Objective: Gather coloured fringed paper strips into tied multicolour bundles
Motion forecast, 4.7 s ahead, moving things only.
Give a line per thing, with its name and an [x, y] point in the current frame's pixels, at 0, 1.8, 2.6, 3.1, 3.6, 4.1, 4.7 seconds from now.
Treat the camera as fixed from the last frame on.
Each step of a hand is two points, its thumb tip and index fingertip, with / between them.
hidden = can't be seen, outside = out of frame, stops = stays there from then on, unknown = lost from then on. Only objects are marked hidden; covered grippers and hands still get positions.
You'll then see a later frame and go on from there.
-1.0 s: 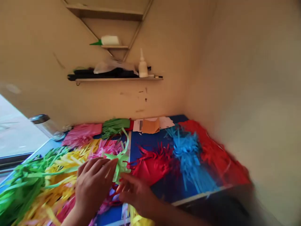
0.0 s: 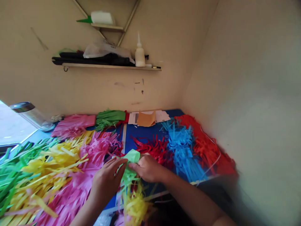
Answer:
light green fringed paper sheet: [130, 163] [149, 160] [137, 166] [142, 165] [141, 166] [141, 165] [142, 163]
left hand: [124, 164]/[127, 161] [136, 169]/[145, 164] [115, 184]/[122, 165] [137, 168]/[137, 170] [135, 164]/[133, 168] [135, 163]/[132, 166] [135, 167]/[137, 170]
right hand: [125, 166]/[130, 170] [193, 133]/[189, 129] [145, 174]/[141, 171] [147, 162]/[147, 162] [145, 160]/[147, 161] [146, 159]/[148, 159] [153, 164]/[147, 162]

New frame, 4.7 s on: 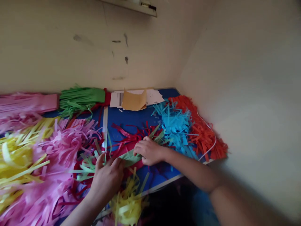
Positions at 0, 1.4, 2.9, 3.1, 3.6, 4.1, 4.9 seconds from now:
left hand: [120, 166]/[123, 168] [120, 155]/[116, 162] [121, 162]/[117, 166] [122, 160]/[117, 166] [123, 165]/[128, 162] [121, 159]/[126, 159] [121, 159]/[119, 164]
right hand: [143, 158]/[136, 156] [135, 149]/[140, 149] [140, 154]/[143, 153] [140, 153]/[143, 152] [136, 155]/[137, 156] [130, 154]/[131, 155] [138, 151]/[140, 152]

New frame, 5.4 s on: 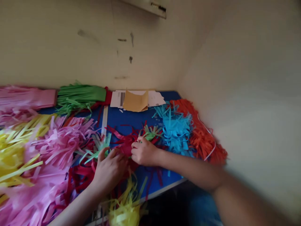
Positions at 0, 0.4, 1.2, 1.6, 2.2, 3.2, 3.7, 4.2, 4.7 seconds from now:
light green fringed paper sheet: [129, 153] [127, 151] [123, 196] outside outside outside [136, 206] outside outside
thin white ribbon: [211, 153] [211, 153] [211, 153] [211, 153] [211, 153] [211, 153] [207, 152] [209, 168] [205, 171]
left hand: [125, 160]/[126, 163] [125, 158]/[125, 162] [93, 216]/[126, 203] outside/[156, 210] outside/[159, 223] [134, 220]/[134, 205] [132, 197]/[131, 182] [143, 210]/[142, 202] [145, 218]/[148, 215]
right hand: [133, 155]/[136, 157] [133, 154]/[135, 155] [124, 213]/[124, 206] outside/[149, 216] outside/[159, 213] [156, 177]/[153, 172] [151, 123]/[150, 123] [145, 205]/[150, 194] [152, 210]/[152, 207]

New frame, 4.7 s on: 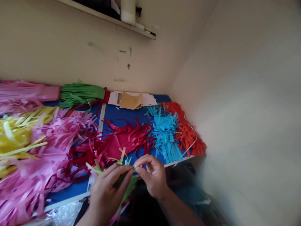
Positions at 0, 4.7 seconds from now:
light green fringed paper sheet: [127, 185] [122, 192]
thin white ribbon: [183, 154] [134, 168]
left hand: [131, 170]/[133, 170] [127, 173]/[125, 169]
right hand: [136, 168]/[136, 167] [142, 171]/[139, 182]

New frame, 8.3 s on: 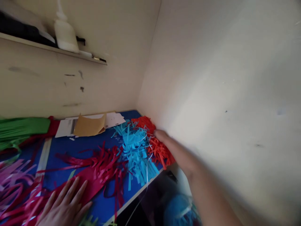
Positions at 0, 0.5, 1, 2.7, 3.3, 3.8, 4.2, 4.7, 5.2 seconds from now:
orange fringed paper sheet: [153, 137] [156, 129] [147, 120] outside [81, 189] [81, 195] [84, 197] [85, 199] [90, 188]
right hand: [152, 136]/[153, 134] [160, 120]/[160, 119] [153, 102]/[150, 102] [34, 166]/[19, 164] [93, 209]/[87, 196] [92, 181]/[97, 182] [96, 180]/[101, 182] [96, 179]/[102, 181] [98, 171]/[99, 163]

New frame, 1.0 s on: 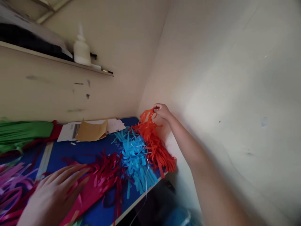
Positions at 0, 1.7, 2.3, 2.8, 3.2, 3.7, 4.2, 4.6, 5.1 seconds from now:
orange fringed paper sheet: [149, 127] [0, 196] [79, 194] [77, 199] [79, 198] [80, 198] [85, 190] [78, 191] [78, 193]
left hand: [85, 182]/[87, 172] outside/[15, 196] [70, 220]/[83, 208] [61, 208]/[61, 211] [63, 199]/[59, 207] [64, 198]/[57, 209] [63, 200]/[70, 200] [71, 208]/[71, 208] [60, 208]/[65, 206]
right hand: [154, 110]/[151, 110] [47, 167]/[34, 164] [92, 216]/[88, 202] [92, 188]/[96, 189] [95, 186]/[101, 189] [95, 185]/[101, 188] [98, 177]/[100, 169] [93, 197]/[86, 192] [96, 190]/[95, 189]

